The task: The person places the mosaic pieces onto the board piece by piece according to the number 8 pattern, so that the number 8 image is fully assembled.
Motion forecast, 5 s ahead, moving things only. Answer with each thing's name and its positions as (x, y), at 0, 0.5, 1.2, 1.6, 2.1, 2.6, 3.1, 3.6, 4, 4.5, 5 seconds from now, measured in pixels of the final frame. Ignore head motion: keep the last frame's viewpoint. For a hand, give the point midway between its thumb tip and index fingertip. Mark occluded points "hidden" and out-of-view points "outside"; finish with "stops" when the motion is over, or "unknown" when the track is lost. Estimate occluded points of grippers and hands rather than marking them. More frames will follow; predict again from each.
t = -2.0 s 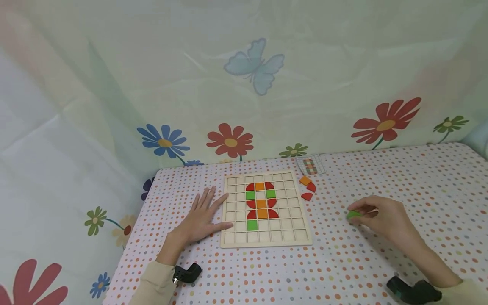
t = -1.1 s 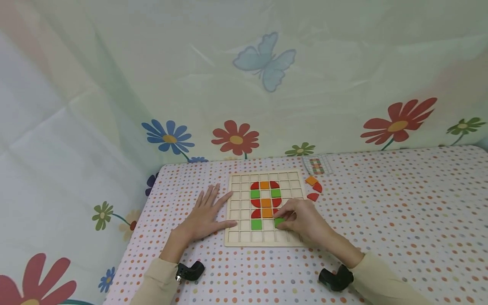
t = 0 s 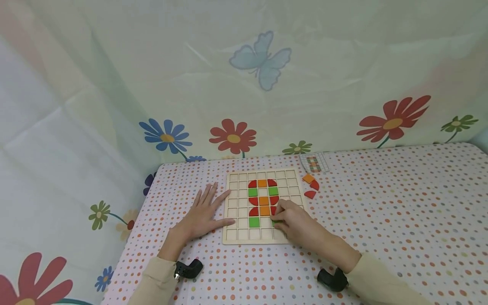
red quarter-circle tile: (310, 194) (309, 194) (309, 193) (309, 194) (311, 193) (289, 212) (278, 232) stops
right hand: (283, 223) (307, 199) (317, 196) (318, 198) (318, 197) (295, 215) (283, 229) (285, 231) (285, 233) (293, 216) (319, 185)

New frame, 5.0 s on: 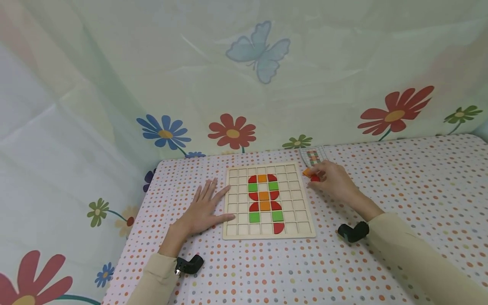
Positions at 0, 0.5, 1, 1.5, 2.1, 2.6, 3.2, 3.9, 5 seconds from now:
red quarter-circle tile: (315, 178) (315, 179) (314, 179) (313, 178) (314, 179) (311, 183) (307, 186) (278, 208) (256, 227)
right hand: (319, 180) (322, 180) (322, 180) (322, 180) (323, 182) (322, 184) (314, 192) (284, 213) (264, 225)

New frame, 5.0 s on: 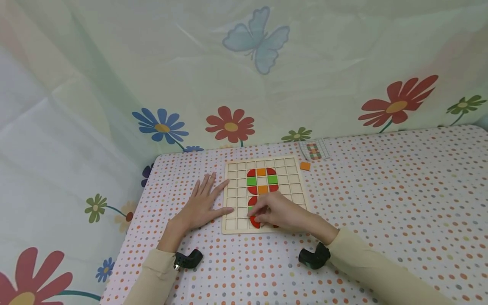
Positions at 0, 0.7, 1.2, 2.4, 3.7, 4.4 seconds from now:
orange square tile: (305, 166) (305, 166) (305, 166) (305, 167) (266, 215) hidden
right hand: (263, 220) (262, 223) (263, 222) (312, 167) (273, 217) unknown

